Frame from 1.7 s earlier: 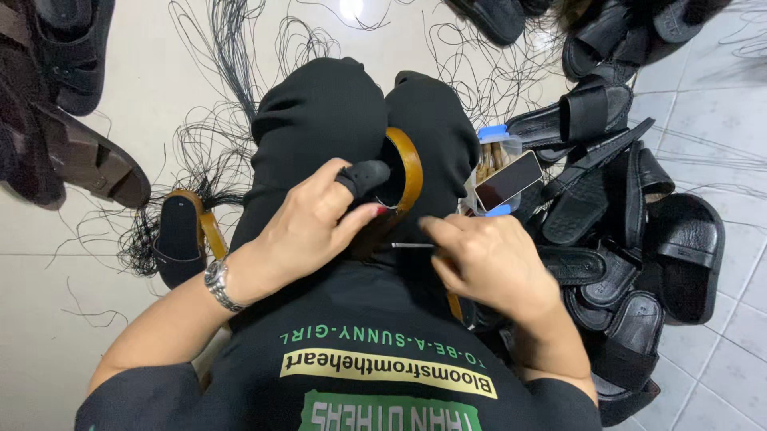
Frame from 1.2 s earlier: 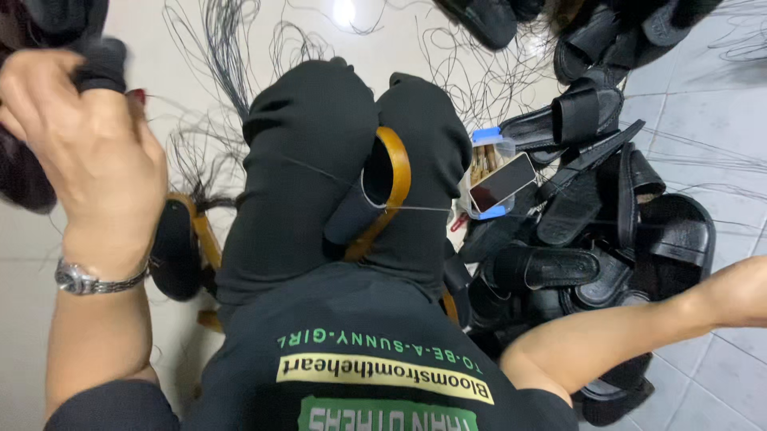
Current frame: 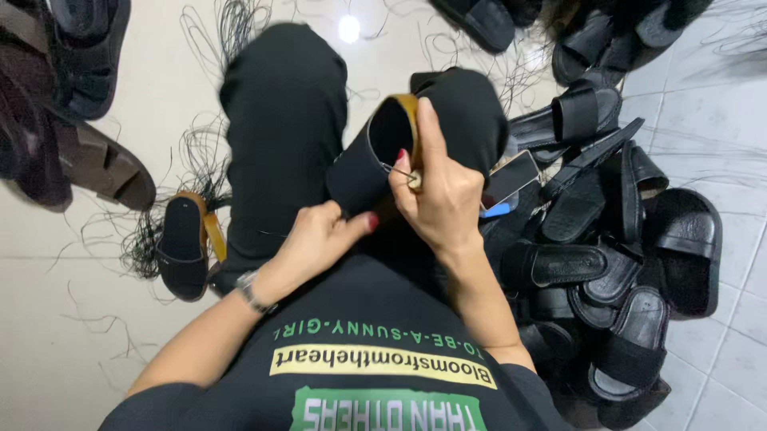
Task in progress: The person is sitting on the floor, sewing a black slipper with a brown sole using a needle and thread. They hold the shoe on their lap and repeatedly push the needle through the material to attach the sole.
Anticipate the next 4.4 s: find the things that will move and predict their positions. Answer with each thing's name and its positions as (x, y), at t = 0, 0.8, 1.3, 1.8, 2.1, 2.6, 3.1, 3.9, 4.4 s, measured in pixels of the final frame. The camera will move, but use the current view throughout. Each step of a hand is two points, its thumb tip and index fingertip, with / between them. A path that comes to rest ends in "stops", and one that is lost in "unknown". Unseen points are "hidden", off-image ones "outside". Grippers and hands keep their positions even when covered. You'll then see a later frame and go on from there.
black slipper with brown sole: (372, 162) (372, 166) (372, 166) (401, 176) (403, 181) (410, 179) (403, 174) (397, 164) (397, 164)
wooden-handled sewing awl: (413, 181) hidden hidden (438, 187) (434, 192) (442, 191) (434, 187) (434, 196) (434, 196)
right hand: (409, 150)/(423, 96) (499, 230)/(496, 224) (482, 223)/(481, 215) (448, 203)/(427, 170) (448, 206)/(426, 174) (452, 212)/(436, 169) (434, 198)/(424, 174) (426, 297)/(407, 286) (430, 237)/(431, 231)

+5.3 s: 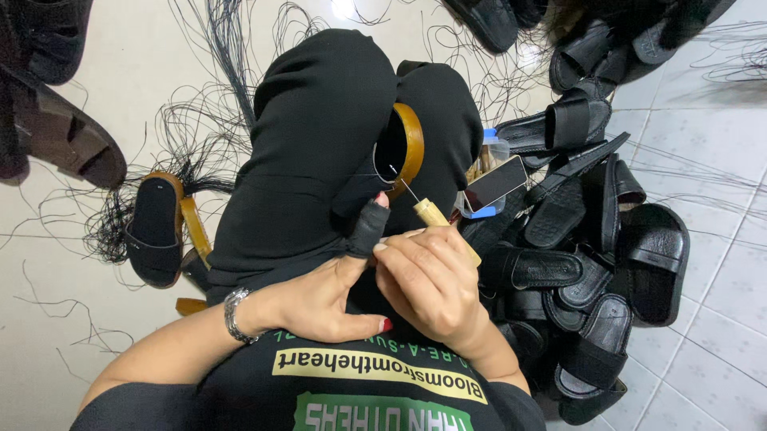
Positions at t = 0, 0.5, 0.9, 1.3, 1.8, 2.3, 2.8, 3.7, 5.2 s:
wooden-handled sewing awl: (429, 213) (422, 206) (419, 204) (427, 217) (456, 227) (462, 226) (619, 260) (451, 224) (439, 209)
black sewing thread: hidden hidden (385, 193) (399, 193) (404, 197) (401, 201) (395, 190) (387, 186) (393, 184)
left hand: (379, 312)/(399, 234) (346, 201)/(330, 205) (371, 198)/(384, 189) (381, 196)/(370, 197) (383, 202)/(388, 169) (359, 202)/(353, 200) (79, 51)/(27, 37) (49, 62)/(34, 36) (394, 157)/(358, 171)
right hand: (374, 261)/(374, 254) (402, 221)/(410, 198) (410, 209)/(409, 191) (435, 250)/(416, 201) (411, 224)/(413, 219) (427, 236)/(432, 245) (690, 265)/(684, 260) (416, 207)/(423, 189) (409, 186)/(411, 196)

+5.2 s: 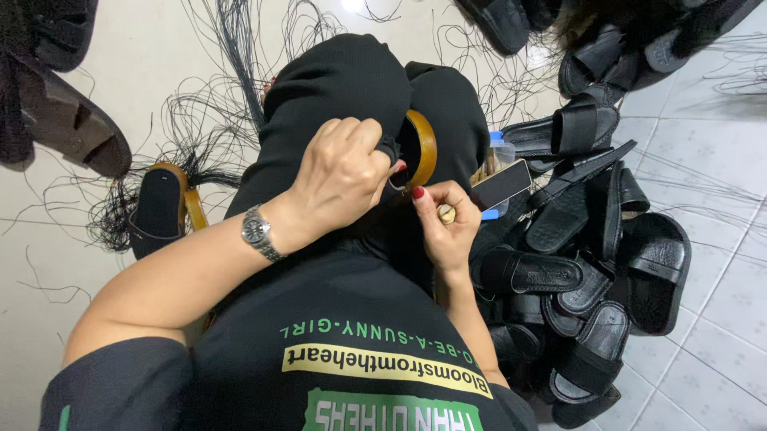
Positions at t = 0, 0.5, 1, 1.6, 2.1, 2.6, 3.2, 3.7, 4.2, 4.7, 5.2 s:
black slipper with brown sole: (405, 168) (405, 168) (405, 168) (392, 184) (395, 182) (403, 171) (403, 171) (407, 165) (405, 172) (392, 170) (392, 170)
wooden-handled sewing awl: (446, 213) (441, 347) (444, 209) (450, 203) (448, 205) (437, 206) (430, 204) (482, 250) (473, 232) (493, 222) (641, 254)
black sewing thread: (403, 189) (303, 232) (348, 169) (348, 169) (348, 169) (372, 178) (392, 184) (404, 188) (423, 201) (411, 188) (395, 190)
left hand: (402, 160)/(366, 173) (239, 146)/(244, 128) (350, 117)/(290, 82) (436, 157)/(404, 112) (438, 160)/(405, 110) (402, 183)/(355, 158) (387, 184)/(391, 172) (393, 196)/(400, 179) (402, 195)/(406, 155) (374, 188)/(374, 174) (132, 27)/(91, 8)
right hand: (416, 188)/(418, 198) (430, 336)/(402, 318) (446, 218)/(427, 185) (450, 240)/(436, 180) (444, 222)/(436, 189) (434, 225)/(431, 192) (422, 215)/(422, 195) (450, 249)/(453, 212) (425, 230)/(436, 237) (459, 221)/(451, 222) (698, 256)/(667, 258)

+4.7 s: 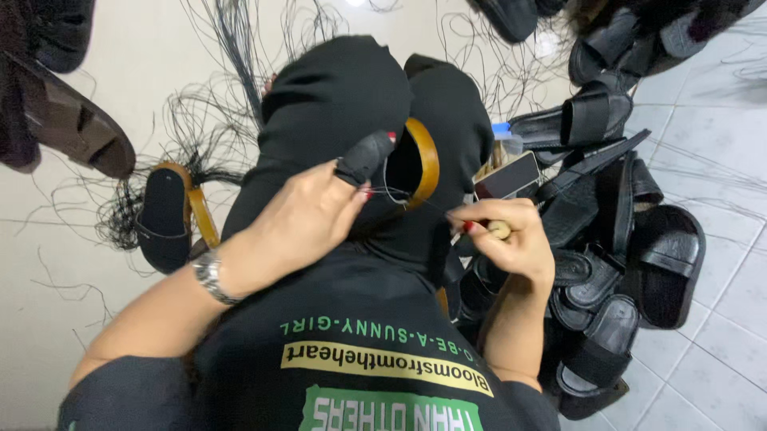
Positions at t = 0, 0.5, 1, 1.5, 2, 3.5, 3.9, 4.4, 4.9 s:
wooden-handled sewing awl: (496, 230) (651, 259) (445, 229) (455, 211) (468, 252) (446, 206) (439, 214) (436, 210) (435, 209)
black sewing thread: (410, 199) (393, 202) (390, 199) (402, 193) (363, 178) (386, 183) (396, 198) (401, 211) (396, 202)
left hand: (372, 199)/(372, 184) (118, 39)/(73, 22) (370, 205)/(336, 214) (404, 141)/(416, 159) (109, 62)/(108, 88) (438, 161)/(406, 121) (390, 210)/(348, 195) (379, 211)/(390, 200) (381, 204)/(397, 192)
right hand: (461, 228)/(453, 229) (712, 262)/(679, 263) (407, 219)/(416, 206) (417, 190)/(419, 199) (460, 269)/(443, 241) (445, 226)/(434, 191) (443, 238)/(440, 203) (436, 222)/(428, 200) (432, 216)/(428, 200)

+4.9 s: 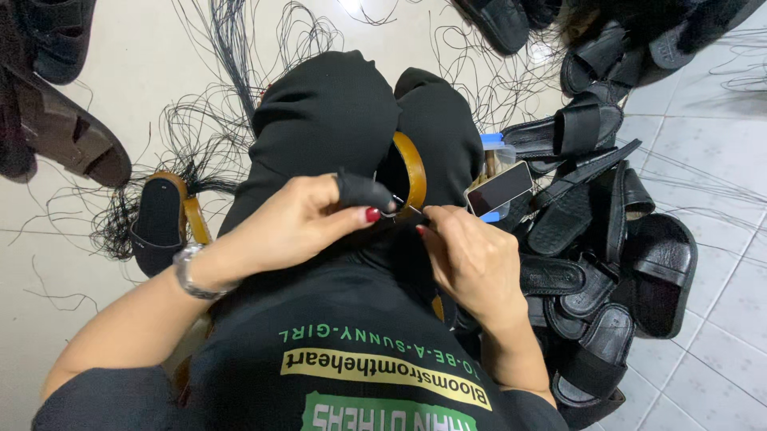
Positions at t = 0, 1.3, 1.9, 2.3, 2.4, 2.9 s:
black slipper with brown sole: (395, 189) (406, 199) (391, 195) (391, 195) (391, 195) (367, 190)
wooden-handled sewing awl: (429, 219) (494, 234) (395, 274) (734, 263) (717, 242) (410, 200)
black sewing thread: (389, 213) (430, 231) (380, 242) (408, 212) (412, 201) (342, 195)
left hand: (375, 216)/(391, 203) (404, 215)/(403, 182) (370, 251)/(371, 245) (116, 131)/(64, 150) (226, 201)/(173, 237) (361, 269)/(360, 229)
right hand: (426, 226)/(422, 211) (457, 232)/(458, 234) (391, 235)/(381, 228) (735, 217)/(758, 227) (714, 205)/(714, 222) (392, 179)/(389, 153)

